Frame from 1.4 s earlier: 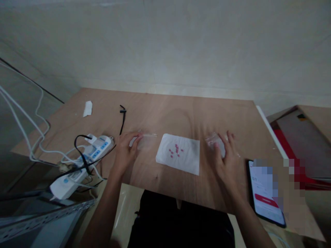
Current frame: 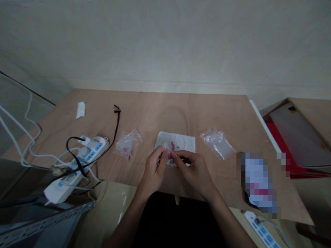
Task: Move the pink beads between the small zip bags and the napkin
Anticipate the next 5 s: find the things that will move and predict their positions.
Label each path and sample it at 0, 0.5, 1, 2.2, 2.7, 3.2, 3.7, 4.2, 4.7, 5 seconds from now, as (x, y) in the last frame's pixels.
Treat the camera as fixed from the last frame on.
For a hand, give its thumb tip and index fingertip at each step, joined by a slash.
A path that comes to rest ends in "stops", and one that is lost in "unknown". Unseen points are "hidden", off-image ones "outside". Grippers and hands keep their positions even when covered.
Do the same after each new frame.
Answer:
small clear zip bag: (170, 157) (172, 163) (176, 159) (190, 156) (183, 151) (177, 147) (223, 147) (225, 149) stops
left hand: (167, 150)/(168, 161) (171, 154)/(167, 167) (174, 156)/(174, 164) (165, 144)/(164, 153) unknown
right hand: (171, 155)/(164, 155) (172, 157)/(169, 165) (176, 160)/(171, 162) (176, 161)/(175, 147) unknown

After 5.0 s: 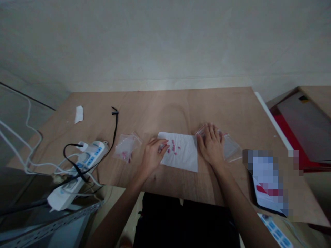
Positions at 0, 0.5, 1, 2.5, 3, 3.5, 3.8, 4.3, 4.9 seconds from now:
small clear zip bag: (128, 145) (119, 145) (123, 140) (176, 156) (185, 145) (192, 135) (212, 138) (207, 138) (213, 141)
small clear zip bag: hidden hidden hidden (121, 148) (121, 148) (121, 148) (121, 148) (121, 148) (125, 140)
left hand: (168, 145)/(169, 143) (141, 133)/(135, 142) (134, 138)/(135, 144) (161, 143)/(169, 149) unknown
right hand: (198, 135)/(206, 125) (201, 135)/(210, 122) (203, 137)/(201, 128) (175, 162)/(171, 151) (177, 157)/(181, 164) (190, 146)/(188, 133) (215, 137)/(223, 125) (209, 142)/(216, 131) (213, 144)/(229, 130)

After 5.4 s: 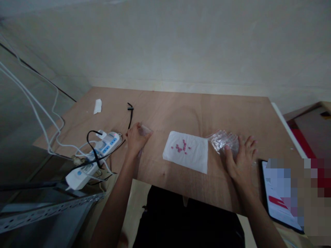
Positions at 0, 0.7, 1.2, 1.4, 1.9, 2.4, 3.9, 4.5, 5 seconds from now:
small clear zip bag: (145, 131) (180, 144) (190, 146) (192, 148) (195, 152) (196, 150) (196, 164) (195, 157) (204, 147)
left hand: (151, 132)/(139, 123) (180, 153)/(173, 140) (188, 147)/(191, 149) (191, 149)/(190, 151) (193, 151)/(191, 162) (193, 155)/(194, 162) (187, 164)/(183, 173) (185, 151)/(180, 163) (188, 142)/(195, 151)
right hand: (226, 147)/(238, 136) (186, 146)/(182, 143) (195, 156)/(189, 145) (196, 158)/(190, 146) (196, 157)/(189, 153) (199, 162)/(193, 152) (203, 162)/(199, 159) (193, 163)/(191, 150) (171, 136)/(168, 151)

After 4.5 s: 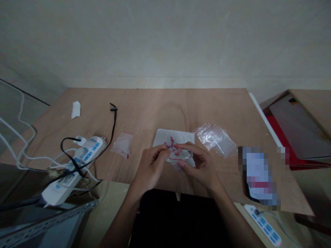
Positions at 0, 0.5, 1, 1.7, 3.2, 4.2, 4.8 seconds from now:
small clear zip bag: (176, 154) (177, 146) (179, 134) (209, 134) (218, 141) stops
small clear zip bag: (123, 144) (123, 144) (123, 144) (123, 144) (125, 143) (170, 153) (174, 158)
left hand: (168, 149)/(165, 161) (174, 139)/(180, 147) (170, 134)/(172, 143) (177, 136)/(177, 140) (120, 142)/(119, 141) (166, 147)/(165, 161) (171, 154)/(171, 163)
right hand: (177, 161)/(174, 147) (155, 135)/(153, 150) (187, 145)/(181, 127) (207, 140)/(212, 130) (208, 140)/(220, 129) (172, 157)/(164, 147) (176, 156)/(169, 159)

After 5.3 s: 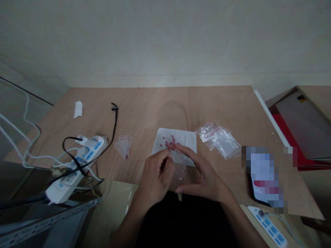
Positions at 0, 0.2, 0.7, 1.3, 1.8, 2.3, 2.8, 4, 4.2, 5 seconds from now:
small clear zip bag: (178, 167) (180, 163) (170, 152) (172, 139) (209, 135) (219, 141) stops
small clear zip bag: (123, 146) (123, 146) (123, 146) (123, 146) (123, 146) (123, 146) (122, 145) (162, 155) (163, 155) (174, 168)
left hand: (171, 158)/(168, 170) (170, 157)/(167, 171) (165, 136)/(174, 139) (170, 135)/(171, 142) (179, 133)/(177, 137) (167, 132)/(165, 134) (125, 145)/(121, 144) (162, 150)/(166, 160) (163, 151)/(166, 159) (171, 159)/(170, 170)
right hand: (173, 186)/(173, 144) (174, 182)/(173, 149) (173, 158)/(166, 150) (183, 145)/(177, 132) (206, 139)/(214, 128) (206, 139)/(217, 128) (207, 140)/(223, 126) (167, 159)/(157, 151) (168, 160)/(160, 152) (173, 191)/(171, 148)

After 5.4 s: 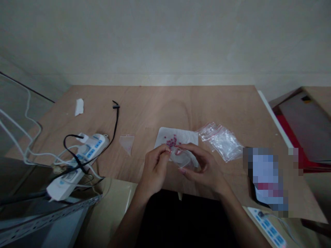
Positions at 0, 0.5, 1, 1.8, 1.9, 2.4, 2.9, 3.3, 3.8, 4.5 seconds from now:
small clear zip bag: (182, 158) (182, 148) (182, 136) (212, 135) (211, 135) (222, 146) stops
small clear zip bag: (127, 144) (127, 144) (127, 144) (127, 144) (127, 144) (129, 141) (139, 149) (155, 155) (164, 158) (171, 159)
left hand: (168, 150)/(167, 162) (172, 138)/(174, 139) (172, 133)/(173, 139) (180, 133)/(180, 138) (180, 133)/(180, 138) (136, 141)/(131, 137) (134, 143)/(138, 144) (144, 151)/(145, 153) (165, 154)/(167, 166) (168, 157)/(171, 166)
right hand: (177, 167)/(175, 147) (178, 149)/(176, 149) (188, 142)/(181, 134) (209, 141)/(214, 130) (207, 142)/(214, 129) (208, 143)/(228, 127) (204, 144)/(210, 128) (165, 157)/(162, 159) (171, 165)/(165, 159) (174, 163)/(169, 163)

